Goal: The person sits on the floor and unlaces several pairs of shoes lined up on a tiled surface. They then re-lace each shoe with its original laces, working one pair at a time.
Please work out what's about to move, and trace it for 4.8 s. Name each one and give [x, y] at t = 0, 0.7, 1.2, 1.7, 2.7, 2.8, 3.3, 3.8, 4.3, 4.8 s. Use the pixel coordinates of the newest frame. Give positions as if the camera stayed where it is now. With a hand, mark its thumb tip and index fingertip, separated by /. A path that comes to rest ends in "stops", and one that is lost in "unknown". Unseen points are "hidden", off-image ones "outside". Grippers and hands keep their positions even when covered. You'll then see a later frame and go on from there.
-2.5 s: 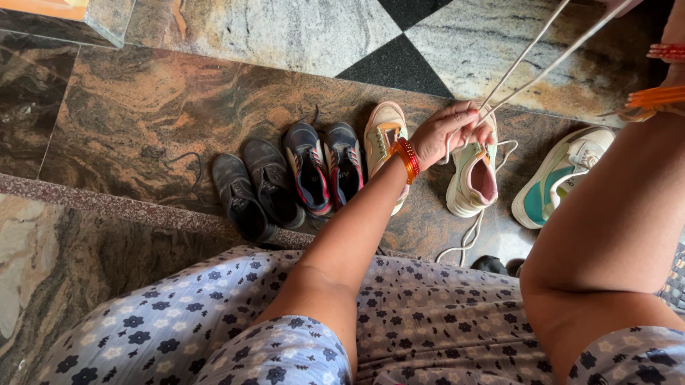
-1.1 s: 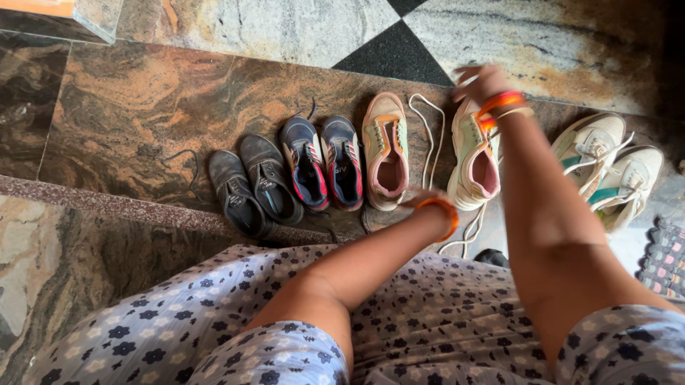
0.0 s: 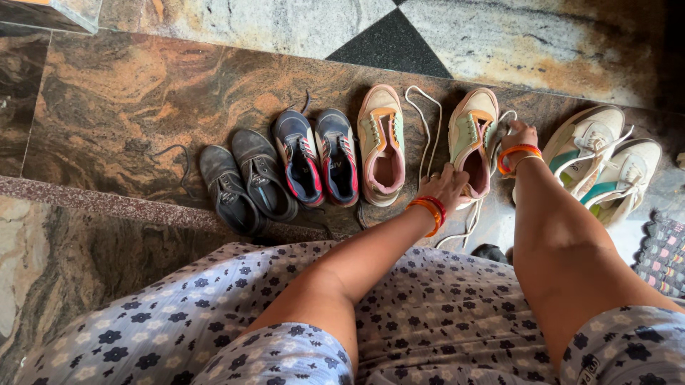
cream and green sneaker with pink lining: [472, 144] [386, 191] stops
cream and green sneaker with pink lining: [381, 144] [367, 129] [385, 142] [374, 148] stops
navy and red sneaker: [336, 157] [336, 157] [336, 157] [311, 152] [317, 156] [317, 156] [317, 156] [318, 153] [325, 151] [331, 152]
navy and red sneaker: [300, 158] [300, 158] [300, 158] [300, 158] [300, 158] [300, 158] [300, 158] [284, 176] [266, 156] [279, 154]
dark navy shoelace: [361, 216] [361, 216] [361, 216] [361, 216] [377, 96] [368, 121] [347, 158] [332, 221] stops
left hand: [465, 193]/[460, 180] [390, 144]/[366, 133] [340, 118]/[348, 107] [329, 143]/[319, 136] [374, 163]/[377, 177] [374, 178]/[377, 185] [369, 200]/[363, 200] [299, 129]/[284, 102] [299, 173]/[281, 141] [290, 146]/[286, 136]
right hand: [507, 135]/[509, 121] [396, 144]/[391, 98] [406, 141]/[400, 107] [341, 149]/[339, 126] [399, 11]/[393, 15] [376, 45]/[375, 51] [358, 126]/[339, 98] [322, 149]/[311, 127] [336, 157]/[318, 137] [331, 147]/[327, 137]

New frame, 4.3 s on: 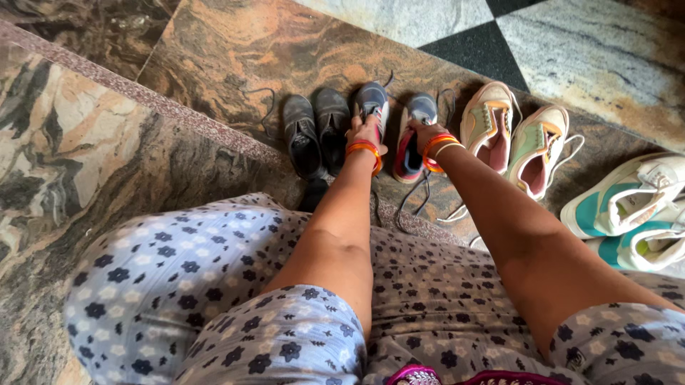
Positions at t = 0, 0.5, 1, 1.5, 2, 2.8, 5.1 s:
navy and red sneaker: [414, 138] [422, 140] [426, 135] [424, 141] [426, 158] stops
navy and red sneaker: [370, 123] [374, 130] [367, 130] [370, 133] [375, 145] stops
black leather shoe: [333, 128] [333, 128] [333, 128] [315, 127] [305, 131] stops
dark navy shoelace: [389, 79] [389, 79] [389, 79] [379, 124] [371, 164] [369, 48] [412, 47]
left hand: [384, 152]/[376, 118] [381, 125]/[379, 115] [365, 185]/[360, 196] [370, 174]/[365, 177] [372, 178]/[367, 182] [348, 32]/[351, 47] outside
right hand: [421, 147]/[409, 123] [422, 136]/[420, 125] [370, 160]/[394, 140] [396, 150]/[406, 114] [381, 174]/[380, 174] outside unknown

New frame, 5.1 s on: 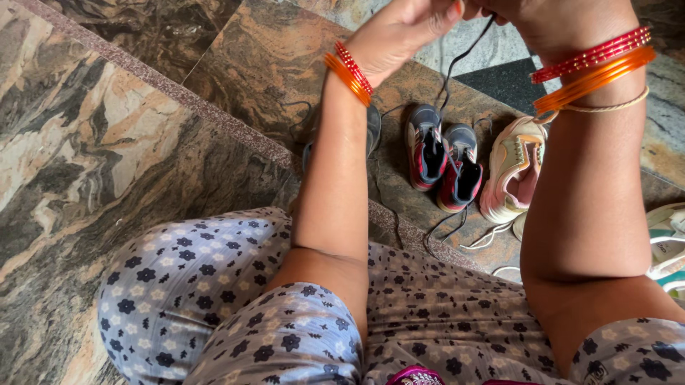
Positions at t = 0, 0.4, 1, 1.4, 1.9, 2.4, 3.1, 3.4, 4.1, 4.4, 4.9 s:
black leather shoe: [310, 138] [310, 138] [310, 138] [310, 138] [310, 138] [310, 138] [310, 138] [310, 138] [310, 138] [313, 129] [329, 136]
dark navy shoelace: [462, 56] [423, 68] [402, 153] [396, 192] stops
thin black shoelace: [383, 203] [383, 203] [383, 203] [383, 203] [391, 181] [315, 134] [362, 118] [391, 132] [370, 207] stops
thin black shoelace: [304, 112] [304, 112] [304, 112] [304, 112] [304, 112] [304, 112] [304, 112] [304, 112] [304, 112] [304, 112] [298, 94]
left hand: [458, 16]/[472, 5] [412, 103]/[426, 97] [432, 200]/[431, 214] [394, 168]/[387, 177] [383, 142]/[373, 149] [401, 64]/[398, 73] [417, 65]/[424, 44] [402, 145]/[410, 139] [328, 104]/[317, 107] [320, 134]/[319, 138] [331, 135]/[325, 127]

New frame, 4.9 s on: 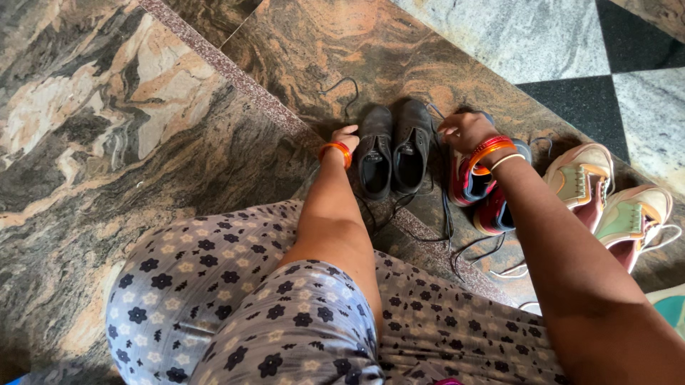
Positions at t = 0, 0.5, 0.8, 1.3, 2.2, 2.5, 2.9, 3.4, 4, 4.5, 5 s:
thin black shoelace: [349, 102] [343, 109] [336, 113] [372, 114] [463, 66] [481, 96] [413, 138] [342, 173] [350, 153] [361, 124] [343, 125]
left hand: [358, 135]/[352, 125] [344, 135]/[346, 136] [333, 147]/[335, 147] [371, 48]/[368, 43] [473, 37]/[487, 13] [474, 55]/[488, 33] [423, 43]/[431, 36] [333, 89]/[334, 90] [355, 123]/[342, 111] [372, 112]/[373, 113] [376, 135]/[376, 142]
right hand: [445, 137]/[440, 129] [438, 167]/[435, 159] [439, 162]/[435, 153] [436, 90]/[434, 78] [484, 21]/[486, 15] [478, 36]/[496, 34] [431, 70]/[418, 80] [376, 197]/[375, 195] [388, 218]/[382, 215] [445, 152]/[443, 156] [406, 197]/[398, 196]

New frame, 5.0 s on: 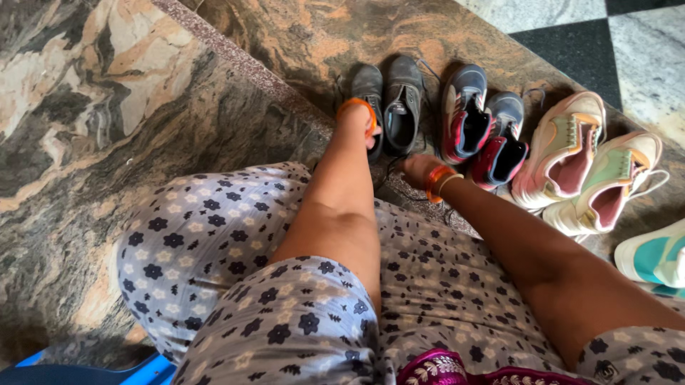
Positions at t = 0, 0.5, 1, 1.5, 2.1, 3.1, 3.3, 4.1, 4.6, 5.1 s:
black leather shoe: [366, 102] [366, 102] [366, 102] [366, 102] [369, 124] [361, 124] [364, 125] [410, 16] outside outside
thin black shoelace: [338, 96] [346, 97] [346, 95] [410, 61] [442, 76] [488, 68] [499, 66] [449, 76] outside outside
left hand: [375, 108]/[375, 117] [344, 128]/[331, 130] [347, 126]/[337, 128] [395, 42]/[397, 44] [373, 122]/[348, 119] [358, 125]/[353, 109] [359, 122]/[356, 107] [383, 6]/outside outside outside/[427, 2]
right hand: [407, 173]/[399, 172] [416, 165]/[421, 167] [414, 150]/[418, 157] [424, 68]/[415, 71] [474, 12]/[475, 10] unknown

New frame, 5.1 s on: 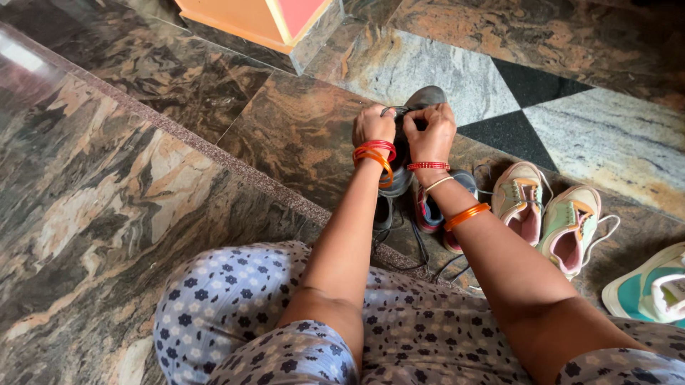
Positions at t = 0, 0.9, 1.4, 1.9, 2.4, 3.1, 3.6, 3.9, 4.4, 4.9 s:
black leather shoe: [408, 130] [409, 133] [417, 124] [426, 104] [416, 109] [425, 150] [405, 176] [392, 190] [387, 181] [386, 185]
thin black shoelace: [398, 109] [400, 117] [413, 113] [421, 109] [429, 134] [459, 108] [471, 157] [411, 161] [420, 190] [408, 185]
left hand: [392, 109]/[386, 113] [393, 116]/[391, 117] [407, 115]/[404, 111] [412, 112]/[416, 102] [401, 114]/[413, 104] [411, 128]/[416, 130] [394, 154]/[398, 154] [395, 170]/[398, 166] [398, 174]/[406, 168] [379, 188]/[388, 178]
right hand: [408, 119]/[413, 117] [410, 126]/[416, 124] [416, 121]/[422, 117] [425, 107]/[446, 97] [427, 105]/[420, 94] [501, 74]/[495, 79] [527, 113]/[534, 110] [410, 193]/[402, 188] [394, 222]/[387, 214] [401, 161]/[399, 160]

